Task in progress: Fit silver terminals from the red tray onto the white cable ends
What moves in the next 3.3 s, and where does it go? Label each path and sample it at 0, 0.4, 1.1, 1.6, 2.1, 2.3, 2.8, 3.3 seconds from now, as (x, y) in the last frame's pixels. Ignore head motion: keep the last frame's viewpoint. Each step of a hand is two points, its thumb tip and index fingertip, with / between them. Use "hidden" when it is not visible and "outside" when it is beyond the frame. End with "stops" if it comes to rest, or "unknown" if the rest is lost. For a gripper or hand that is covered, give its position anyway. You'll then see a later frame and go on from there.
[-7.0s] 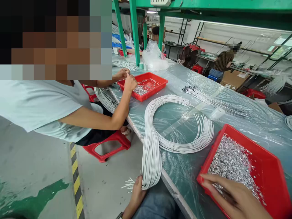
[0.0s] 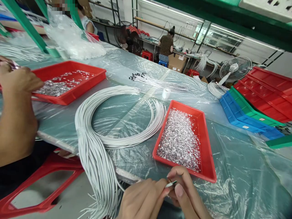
small dark snips: (172, 184) (172, 183) (179, 186) (183, 188) (179, 174) (178, 175) (173, 182) (173, 174)
single white cable: (168, 186) (170, 186) (165, 184) (162, 182) (161, 182) (160, 182) (158, 180) (159, 185)
left hand: (164, 189)/(169, 187) (164, 197)/(169, 184) unknown

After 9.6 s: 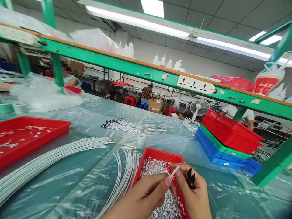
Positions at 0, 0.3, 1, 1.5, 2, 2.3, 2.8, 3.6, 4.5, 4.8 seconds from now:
small dark snips: (191, 179) (189, 168) (187, 163) (190, 167) (187, 170) (180, 177) (179, 181) (177, 180) (201, 208) (194, 206)
single white cable: (172, 174) (168, 166) (165, 163) (169, 168) (170, 170) (170, 169) (175, 176) (175, 180) (175, 189) (174, 190)
left hand: (177, 179)/(170, 201) (171, 171)/(174, 189) (166, 165)/(174, 179) (173, 168)/(177, 179) (170, 166)/(177, 184) (170, 168)/(172, 187) (174, 175)/(177, 194) (169, 180)/(177, 193) (173, 183)/(173, 211) (170, 186)/(172, 210)
right hand: (174, 168)/(169, 171) (175, 162)/(179, 172) (174, 158)/(174, 155) (180, 159)/(180, 170) (187, 163)/(177, 157) (176, 183)/(169, 166) (180, 180)/(170, 179) (180, 180)/(174, 181) (182, 193)/(178, 189) (180, 194)/(176, 194)

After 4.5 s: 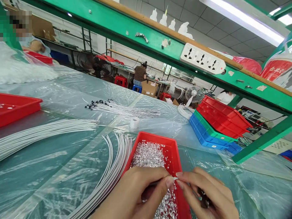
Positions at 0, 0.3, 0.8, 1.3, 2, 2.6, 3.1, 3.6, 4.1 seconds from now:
small dark snips: (203, 198) (196, 196) (195, 180) (184, 166) (195, 181) (199, 187) (199, 184) (198, 183) (199, 187)
single white cable: (174, 179) (174, 180) (171, 186) (164, 181) (159, 165) (162, 170) (162, 169) (163, 168) (161, 162)
left hand: (174, 176)/(171, 202) (169, 176)/(169, 198) (168, 178)/(172, 192) (166, 174)/(167, 189) (172, 163)/(164, 187) (175, 168)/(170, 192) (175, 167)/(165, 194) (177, 164)/(166, 189) (173, 162)/(167, 178)
right hand: (181, 180)/(178, 179) (179, 182)/(175, 184) (175, 180)/(179, 191) (166, 176)/(176, 179) (175, 171)/(174, 169) (180, 173)/(178, 175) (180, 172)/(178, 176) (179, 172)/(177, 176) (178, 176)/(174, 182)

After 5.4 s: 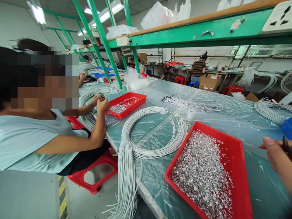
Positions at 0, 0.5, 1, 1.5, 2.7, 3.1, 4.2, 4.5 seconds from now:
small dark snips: hidden hidden hidden (203, 161) (211, 171) (203, 183) outside hidden
single white cable: (140, 178) (150, 182) (160, 169) (146, 152) (186, 165) (172, 171) (221, 149) (222, 154)

